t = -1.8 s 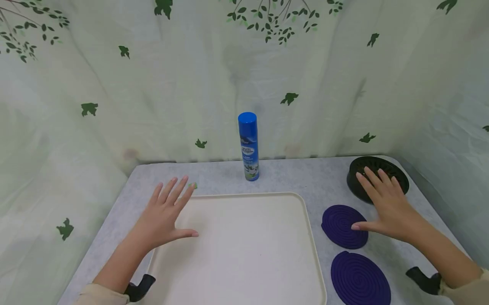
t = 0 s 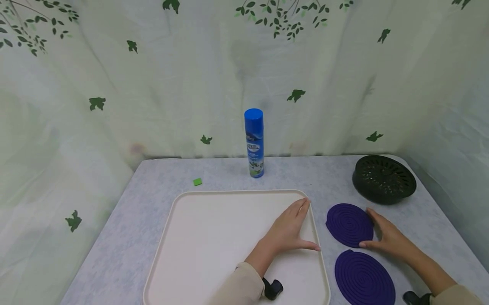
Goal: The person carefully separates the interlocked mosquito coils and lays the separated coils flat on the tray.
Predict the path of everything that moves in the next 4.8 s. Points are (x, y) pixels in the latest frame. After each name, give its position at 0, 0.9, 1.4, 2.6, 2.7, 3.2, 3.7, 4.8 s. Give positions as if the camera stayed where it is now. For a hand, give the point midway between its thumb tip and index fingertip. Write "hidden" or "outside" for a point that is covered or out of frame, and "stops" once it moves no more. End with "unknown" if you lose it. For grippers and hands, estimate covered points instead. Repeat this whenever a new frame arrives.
purple spiral mosquito coil: (350, 225) (352, 224) (351, 223) (296, 213) (292, 212) (284, 214) (279, 218) (277, 211)
purple spiral mosquito coil: (350, 225) (352, 224) (351, 223) (296, 213) (292, 212) (284, 214) (279, 218) (277, 211)
left hand: (306, 223) (322, 225) (325, 223) (272, 206) (267, 205) (257, 203) (252, 201) (246, 202)
right hand: (356, 225) (356, 219) (357, 216) (306, 207) (301, 207) (294, 208) stops

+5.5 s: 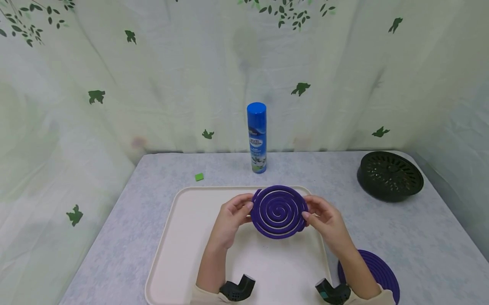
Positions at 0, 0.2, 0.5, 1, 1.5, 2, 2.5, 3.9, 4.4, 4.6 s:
purple spiral mosquito coil: (279, 212) (279, 213) (280, 216) (281, 221) (283, 213) (283, 214) (285, 210) (283, 216) (282, 212) (281, 212)
left hand: (248, 200) (248, 201) (249, 201) (253, 202) stops

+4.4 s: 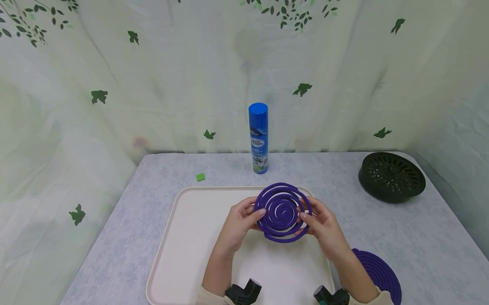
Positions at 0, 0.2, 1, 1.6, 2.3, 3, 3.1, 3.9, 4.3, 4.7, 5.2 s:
purple spiral mosquito coil: (282, 212) (281, 211) (279, 209) (281, 208) (281, 213) (281, 222) (281, 224) (282, 209) stops
purple spiral mosquito coil: (283, 213) (282, 212) (280, 209) (282, 208) (282, 214) (282, 223) (282, 225) (283, 209) stops

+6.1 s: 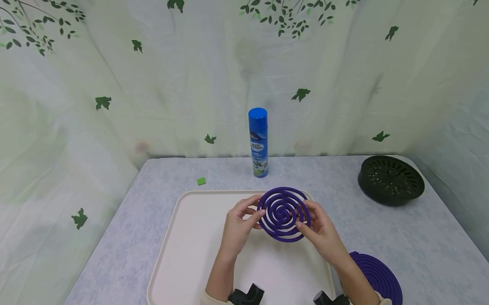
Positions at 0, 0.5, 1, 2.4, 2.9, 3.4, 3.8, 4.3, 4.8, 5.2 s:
left hand: (256, 204) (256, 206) (256, 210) (266, 215) (264, 213) (263, 213) (269, 214) (261, 208) (257, 207) (260, 209)

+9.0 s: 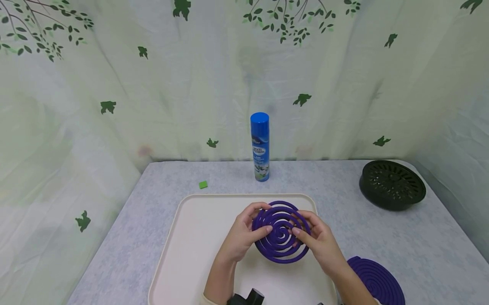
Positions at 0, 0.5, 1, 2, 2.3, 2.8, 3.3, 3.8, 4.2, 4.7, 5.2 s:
purple spiral mosquito coil: (280, 231) (282, 231) (282, 233) (284, 229) (283, 229) (284, 227) (279, 226) (279, 221) (272, 214) (231, 201) (220, 218)
purple spiral mosquito coil: (282, 233) (284, 232) (284, 235) (286, 231) (286, 231) (287, 230) (281, 230) (282, 236) (284, 230) (294, 211) (286, 218)
left hand: (264, 218) (267, 218) (259, 213) (266, 218) (267, 218) (267, 215) (254, 210) (251, 208) (243, 202) (200, 195) (191, 213)
right hand: (286, 221) (286, 221) (285, 220) (288, 218) (288, 218) (288, 216) (287, 217) (289, 217) (292, 214) (303, 201) (293, 208)

